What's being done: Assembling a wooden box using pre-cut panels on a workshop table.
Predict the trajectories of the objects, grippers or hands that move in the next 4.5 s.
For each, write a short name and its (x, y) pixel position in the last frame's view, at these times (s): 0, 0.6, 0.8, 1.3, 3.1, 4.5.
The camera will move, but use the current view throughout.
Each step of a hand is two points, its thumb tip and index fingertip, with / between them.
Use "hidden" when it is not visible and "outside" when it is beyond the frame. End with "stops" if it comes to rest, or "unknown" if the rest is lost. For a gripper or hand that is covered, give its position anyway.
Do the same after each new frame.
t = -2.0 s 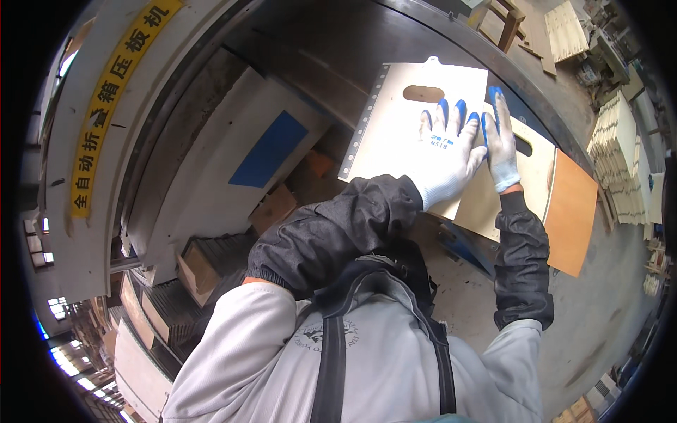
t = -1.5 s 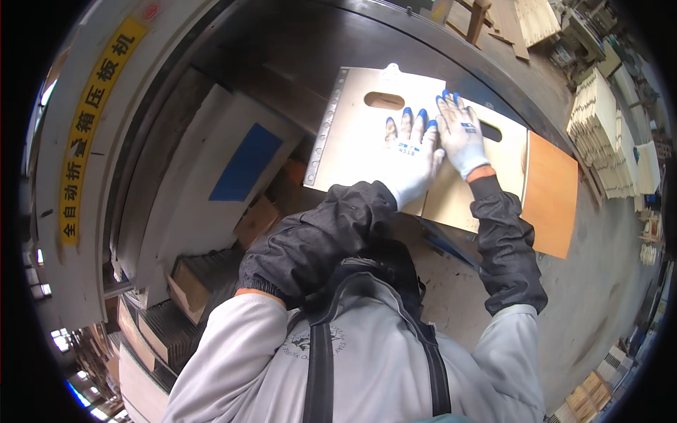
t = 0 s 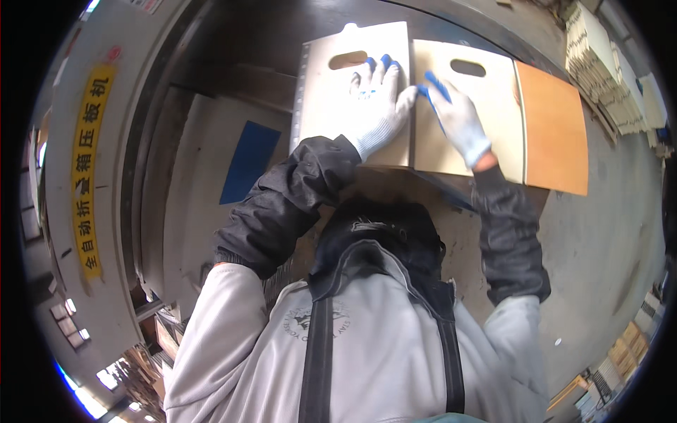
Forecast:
hinged plywood box panels: (423, 108) (386, 102) (379, 94) (411, 81) (339, 68) (409, 99)
left hand: (407, 92)/(388, 62) (276, 77)/(278, 35) (237, 94)/(239, 49) (382, 57)/(364, 26) (259, 1)/outside outside
right hand: (428, 86)/(425, 70) (339, 147)/(336, 121) (339, 159)/(340, 122) (399, 166)/(398, 115) (309, 30)/(315, 32) (395, 60)/(396, 49)

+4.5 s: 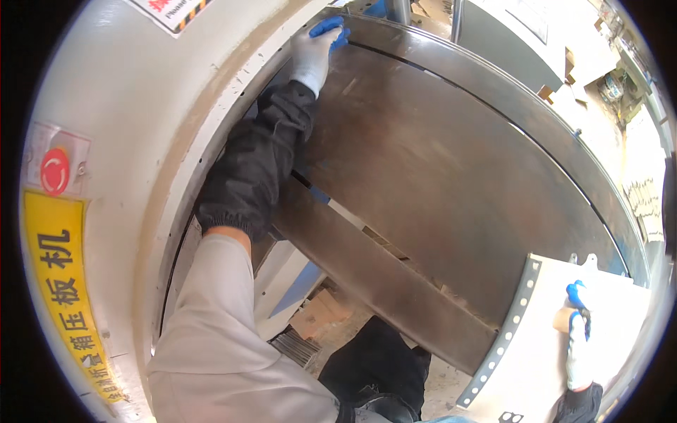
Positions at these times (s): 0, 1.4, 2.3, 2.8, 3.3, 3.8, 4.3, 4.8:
hinged plywood box panels: (561, 344) (584, 416) (576, 312) (606, 336) (638, 306) (632, 269) (604, 299) (609, 305)
white cardboard sheet: hidden hidden hidden (513, 145) (513, 145) (513, 145) (484, 137) (499, 149)
left hand: (338, 30)/(339, 18) outside (616, 317)/(624, 299) (605, 336)/(612, 314) (614, 322)/(612, 315) (617, 326)/(613, 321) (619, 324)/(613, 320) (620, 316)/(614, 317)
right hand: (578, 320)/(582, 298) outside (615, 372)/(612, 373) (638, 284)/(633, 285) (587, 177)/(580, 180) (499, 161)/(489, 160) (473, 143)/(466, 140) (495, 150)/(486, 150)

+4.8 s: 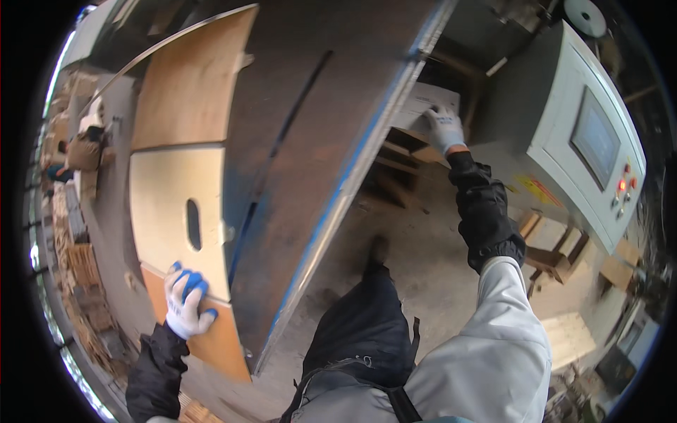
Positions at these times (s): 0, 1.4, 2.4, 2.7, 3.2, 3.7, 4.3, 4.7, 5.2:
hinged plywood box panels: (182, 180) (205, 300) (174, 267) (187, 234) (192, 213) (305, 165) (270, 267) (239, 271) (254, 251)
white cardboard sheet: (425, 107) (270, 339) hidden hidden hidden hidden hidden hidden hidden
left hand: (211, 309)/(204, 284) (192, 352)/(186, 329) (126, 303)/(132, 284) (126, 247)/(141, 237) (130, 245)/(149, 233) (119, 247)/(131, 229) (186, 254)/(183, 229) (184, 269)/(192, 248) (247, 323)/(272, 317)
right hand: (430, 124)/(427, 113) (307, 394)/(296, 393) (194, 317)/(214, 290) (163, 233)/(201, 193) (141, 212)/(147, 195) (147, 211)/(192, 198) outside outside outside

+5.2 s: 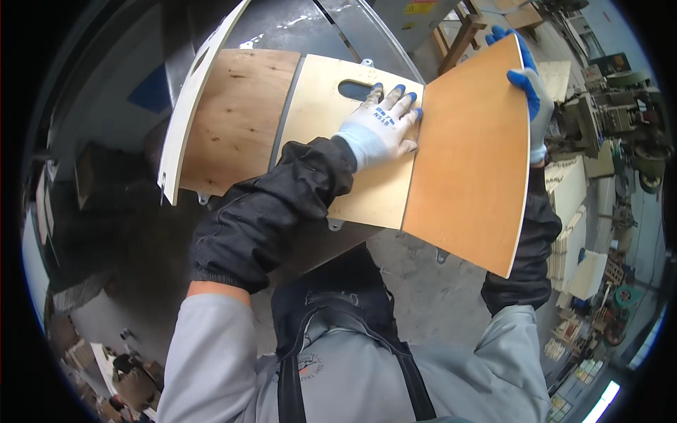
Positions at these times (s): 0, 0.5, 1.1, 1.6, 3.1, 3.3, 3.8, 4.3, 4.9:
hinged plywood box panels: (349, 143) (285, 137) (268, 137) (299, 118) (306, 119) (300, 120) (294, 122) stops
left hand: (413, 142)/(415, 105) (345, 147)/(352, 119) (190, 76)/(198, 47) (287, 104)/(290, 72) unknown
right hand: (517, 64)/(504, 35) (332, 23)/(338, 16) (313, 40)/(341, 19) (325, 43)/(337, 21) (321, 54)/(329, 33) (322, 56)/(330, 35) (337, 48)/(346, 31) (314, 103)/(324, 78) (311, 108)/(319, 83)

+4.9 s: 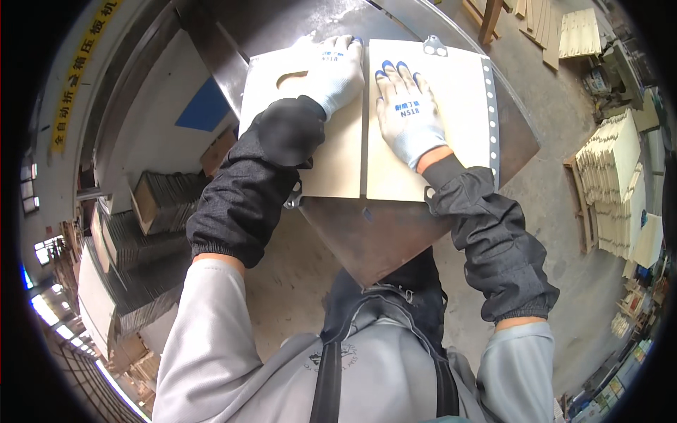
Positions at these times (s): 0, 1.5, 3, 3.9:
hinged plywood box panels: (366, 118) (366, 138) (370, 184) (376, 182)
left hand: (354, 59)/(356, 41) (358, 145)/(354, 115) (350, 204)/(345, 170) (375, 200)/(328, 145)
right hand: (382, 99)/(384, 73) (388, 119)/(386, 92) (429, 158)/(432, 150) (498, 108)/(493, 45)

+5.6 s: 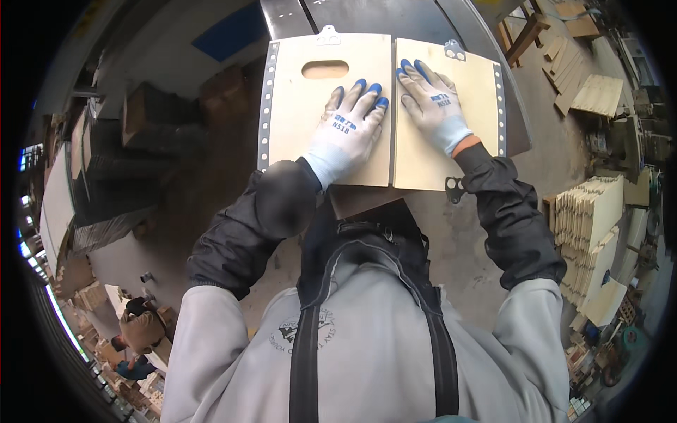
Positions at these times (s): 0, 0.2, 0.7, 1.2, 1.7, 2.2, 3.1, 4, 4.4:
hinged plywood box panels: (389, 111) (390, 115) (390, 112) (375, 132) (374, 165) (359, 133) (365, 123) (380, 124) (375, 127)
left hand: (376, 128)/(383, 102) (377, 132)/(385, 108) (350, 116)/(350, 90) (279, 148)/(280, 145) (288, 209)/(284, 210) (276, 165)/(273, 168) (358, 122)/(342, 78) (358, 94)/(339, 45) (357, 99)/(335, 47)
right hand: (408, 98)/(404, 77) (406, 100)/(406, 79) (394, 102)/(409, 73) (399, 113)/(409, 74) (374, 162)/(383, 115) (363, 110)/(368, 59) (383, 69)/(373, 34) (375, 67)/(374, 50) (400, 149)/(398, 122)

